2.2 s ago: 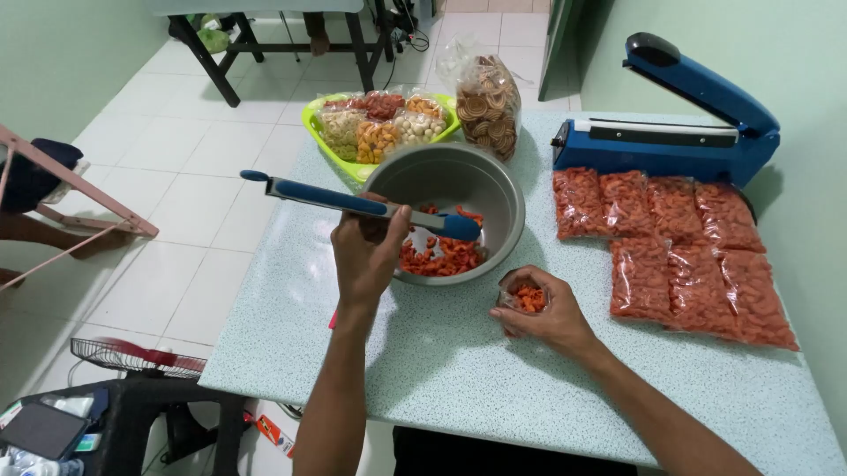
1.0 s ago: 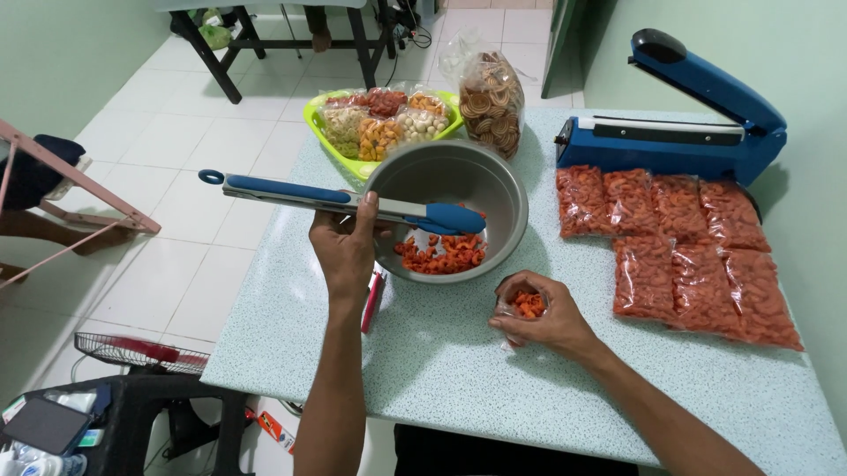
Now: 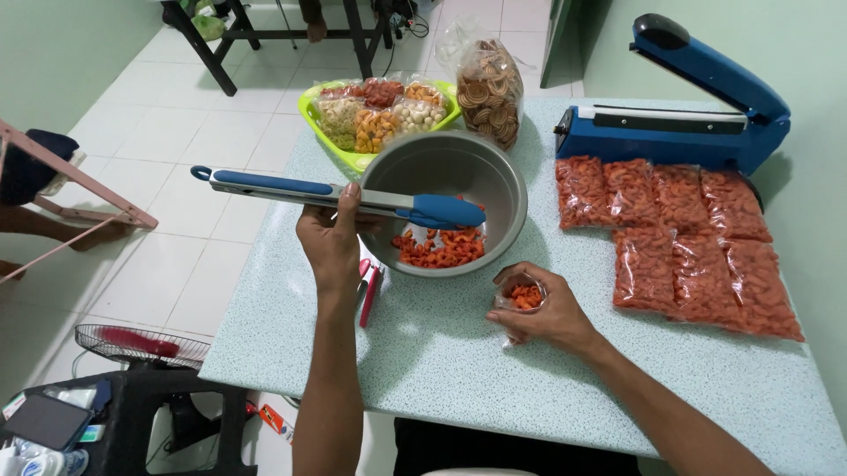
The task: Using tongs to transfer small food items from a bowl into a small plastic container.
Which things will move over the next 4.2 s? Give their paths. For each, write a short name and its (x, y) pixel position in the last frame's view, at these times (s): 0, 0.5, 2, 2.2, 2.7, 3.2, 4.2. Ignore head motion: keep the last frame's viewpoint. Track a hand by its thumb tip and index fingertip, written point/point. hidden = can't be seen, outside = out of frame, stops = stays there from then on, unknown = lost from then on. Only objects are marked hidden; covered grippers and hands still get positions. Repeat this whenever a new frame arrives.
blue and steel tongs: (344, 198) (343, 199) (332, 196) (335, 199) (365, 205) (407, 218) (428, 206)
left hand: (353, 186)/(353, 195) (358, 189)/(354, 199) (357, 189)/(351, 196) (351, 191)/(349, 197) (379, 201)/(378, 199) (455, 233)/(437, 218) (497, 236)/(474, 211)
right hand: (493, 324)/(498, 287) (495, 331)/(496, 292) (495, 312)/(504, 284) (496, 308)/(504, 283) (492, 305)/(500, 281) (501, 306)/(505, 278) (507, 302)/(512, 276)

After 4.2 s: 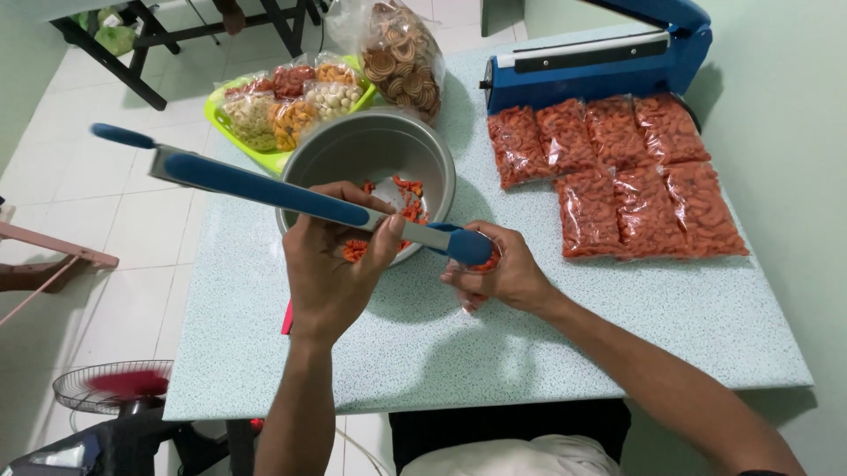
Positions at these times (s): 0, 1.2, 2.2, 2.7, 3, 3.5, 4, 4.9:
blue and steel tongs: (318, 206) (257, 168) (292, 171) (259, 177) (266, 174) (308, 189) (230, 190) (254, 186)
left hand: (401, 223)/(372, 200) (308, 178)/(266, 156) (340, 190)/(319, 166) (321, 199)/(284, 173) (331, 196)/(276, 180) (369, 206)/(326, 200) (270, 183)/(263, 188) (267, 174)/(272, 183)
right hand: (446, 280)/(448, 252) (450, 291)/(449, 243) (447, 287)/(438, 236) (440, 289)/(428, 235) (440, 294)/(422, 228) (444, 305)/(432, 238) (450, 302)/(442, 259) (437, 290)/(440, 246)

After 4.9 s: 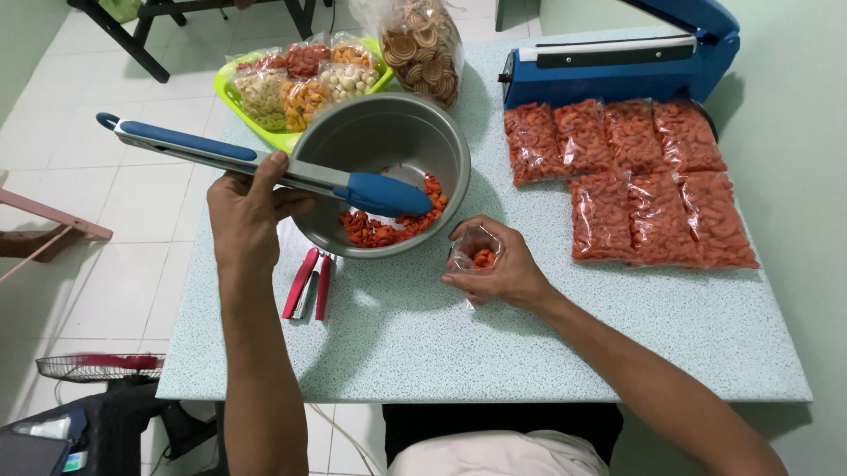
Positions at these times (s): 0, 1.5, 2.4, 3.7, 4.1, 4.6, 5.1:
blue and steel tongs: (267, 165) (331, 183) (279, 181) (226, 153) (242, 154) (290, 167) (322, 184)
left hand: (282, 154)/(285, 163) (424, 221)/(401, 192) (337, 207)/(299, 151) (270, 152)/(259, 145) (268, 148)/(264, 151) (308, 165)/(304, 166) (401, 221)/(373, 186)
right hand: (447, 284)/(452, 239) (450, 286)/(458, 249) (457, 283)/(454, 215) (454, 292)/(451, 237) (451, 281)/(451, 235) (444, 280)/(451, 241) (447, 284)/(451, 248)

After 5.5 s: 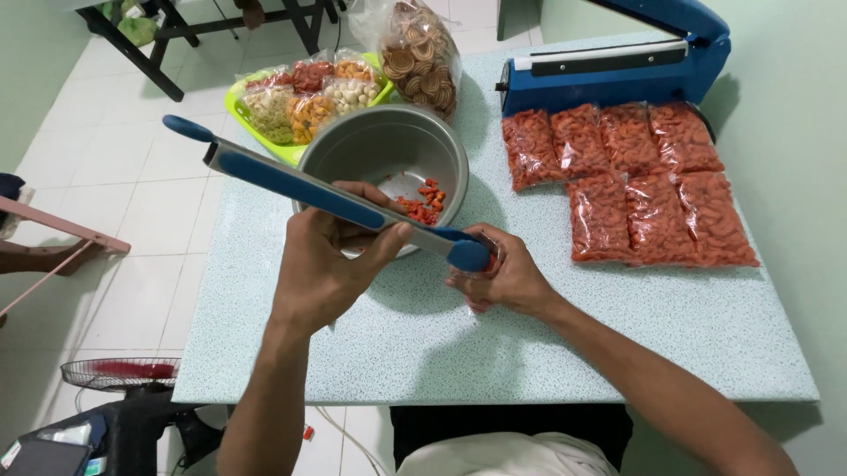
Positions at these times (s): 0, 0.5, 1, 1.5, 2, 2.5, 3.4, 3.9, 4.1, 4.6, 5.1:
blue and steel tongs: (337, 204) (260, 194) (288, 227) (276, 212) (261, 188) (269, 186) (308, 192) (323, 186) (304, 180) (315, 189) (248, 186)
left hand: (408, 240)/(387, 208) (323, 208)/(286, 169) (342, 236)/(310, 197) (331, 214)/(308, 196) (294, 182)/(281, 176) (288, 178)/(286, 183) (344, 197)/(337, 187) (402, 223)/(377, 193) (394, 206)/(370, 185) (404, 217)/(384, 206) (322, 191)/(285, 168)
right hand: (447, 287)/(452, 251) (453, 286)/(451, 222) (457, 286)/(451, 220) (453, 294)/(448, 232) (457, 294)/(451, 255) (452, 289)/(451, 248) (446, 294)/(448, 260) (448, 287)/(451, 256) (447, 283)/(449, 250) stops

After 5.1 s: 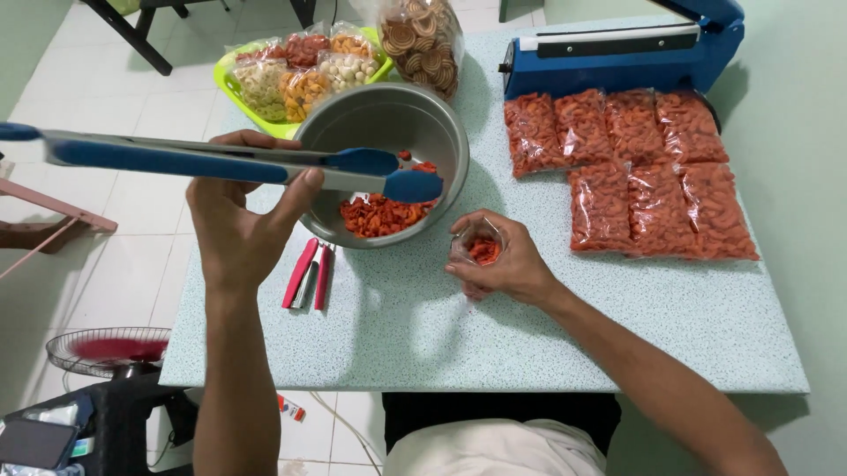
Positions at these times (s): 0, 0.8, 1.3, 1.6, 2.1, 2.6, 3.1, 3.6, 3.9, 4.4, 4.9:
blue and steel tongs: (238, 161) (300, 166) (289, 169) (250, 147) (260, 144) (309, 145) (319, 167) (242, 159) (270, 141) (326, 141) (312, 207)
left hand: (317, 169)/(278, 143) (344, 198)/(323, 144) (338, 185)/(318, 163) (295, 147)/(284, 145) (289, 132)/(286, 137) (338, 139)/(332, 139) (383, 195)/(359, 168) (325, 175)/(290, 143) (342, 158)/(275, 155) (388, 172)/(310, 129) (371, 210)/(333, 198)
right hand: (450, 272)/(453, 234) (451, 272)/(448, 215) (451, 275)/(447, 216) (448, 274)/(446, 225) (448, 273)/(448, 232) (444, 277)/(450, 241) (443, 280)/(448, 242) (451, 268)/(459, 241) (450, 269)/(449, 223) stops

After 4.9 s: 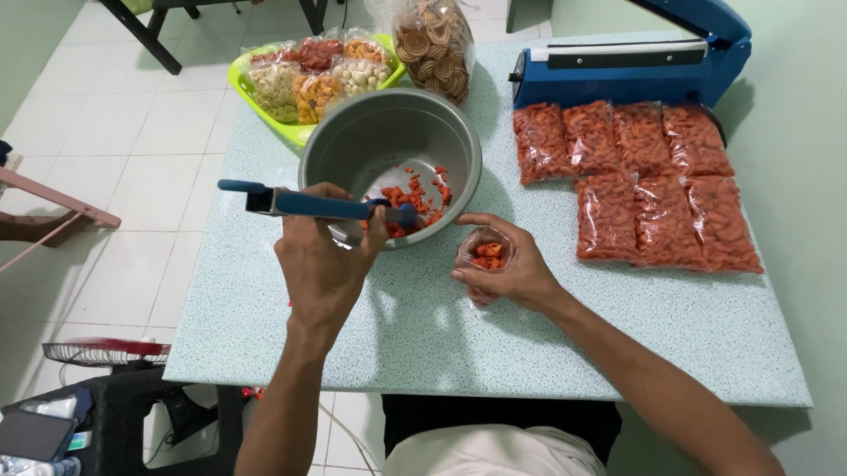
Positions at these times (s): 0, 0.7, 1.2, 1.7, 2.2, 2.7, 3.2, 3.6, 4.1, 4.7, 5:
blue and steel tongs: (324, 206) (260, 164) (272, 157) (280, 152) (296, 153) (336, 161) (313, 156) (332, 168) (267, 168) (345, 147) (357, 164)
left hand: (383, 212)/(345, 198) (294, 161)/(284, 162) (292, 146)/(293, 153) (304, 138)/(305, 144) (322, 142)/(324, 149) (386, 174)/(368, 169) (399, 194)/(372, 160) (410, 197)/(387, 179) (337, 165)/(296, 139) (398, 162)/(329, 106) (363, 195)/(308, 137)
right hand: (459, 280)/(455, 223) (458, 288)/(454, 231) (459, 287)/(455, 246) (453, 287)/(451, 247) (451, 290)/(454, 246) (449, 291)/(457, 253) (452, 286)/(459, 253) (457, 273)/(461, 240) stops

